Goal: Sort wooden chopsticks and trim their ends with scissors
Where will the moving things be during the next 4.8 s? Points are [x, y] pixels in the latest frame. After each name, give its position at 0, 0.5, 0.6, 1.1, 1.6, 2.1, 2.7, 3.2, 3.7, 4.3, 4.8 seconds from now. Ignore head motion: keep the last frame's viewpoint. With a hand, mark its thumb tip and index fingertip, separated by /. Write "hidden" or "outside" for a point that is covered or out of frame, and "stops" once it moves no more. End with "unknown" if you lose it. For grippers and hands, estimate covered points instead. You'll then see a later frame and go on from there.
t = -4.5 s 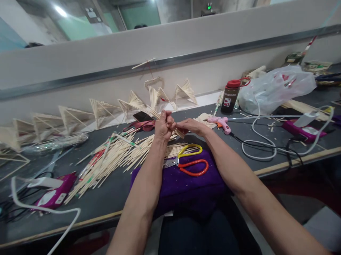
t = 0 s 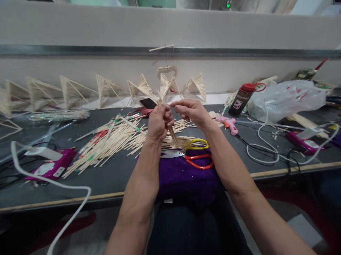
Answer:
bundle of wooden chopsticks: [168, 124] [183, 114] [186, 113] [189, 115] [188, 114] [163, 125] [159, 125] [164, 114] [175, 116] [179, 118] [179, 118]
red and yellow handled scissors: [190, 153] [190, 153] [190, 153] [190, 153] [190, 153] [190, 153] [187, 153] [198, 121] [197, 129] stops
left hand: [166, 101]/[168, 110] [187, 99]/[189, 105] [190, 98]/[191, 104] [194, 103]/[195, 108] [195, 104]/[194, 110] [162, 104]/[164, 111] [157, 105]/[159, 111] [168, 111]/[170, 115] [177, 116]/[177, 118] [180, 119]/[180, 119] [180, 120]/[180, 120]
right hand: [175, 108]/[171, 108] [186, 126]/[186, 127] [187, 125]/[186, 126] [189, 127]/[189, 127] [186, 127]/[186, 128] [190, 130]/[187, 131] [200, 157]/[185, 144] [194, 129]/[195, 113] [192, 137]/[194, 122] [190, 141]/[193, 121] [190, 141]/[194, 121]

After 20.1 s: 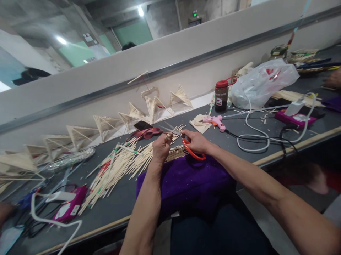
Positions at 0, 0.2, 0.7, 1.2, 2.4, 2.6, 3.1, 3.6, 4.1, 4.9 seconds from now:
bundle of wooden chopsticks: [168, 137] [168, 138] [167, 139] [168, 138] [168, 138] [168, 139] [168, 139] [168, 138] [152, 135] [173, 152]
red and yellow handled scissors: [184, 139] [184, 138] [184, 138] [185, 139] [184, 139] [185, 139] [184, 139] [184, 139] [186, 140] [186, 148]
left hand: [171, 137]/[171, 137] [172, 136]/[171, 138] [170, 137]/[172, 137] [171, 138]/[173, 138] [171, 138]/[172, 137] [172, 138]/[173, 138] [171, 137]/[173, 138] [171, 137]/[172, 139] [155, 133]/[157, 134] [180, 142]/[181, 145]
right hand: [185, 143]/[181, 138] [183, 145]/[180, 137] [181, 149]/[180, 134] [181, 148]/[179, 134] [180, 149]/[179, 134] [180, 149]/[179, 133] [185, 145]/[178, 135] [181, 149]/[180, 135] [185, 151]/[184, 136] [184, 140]/[184, 141]

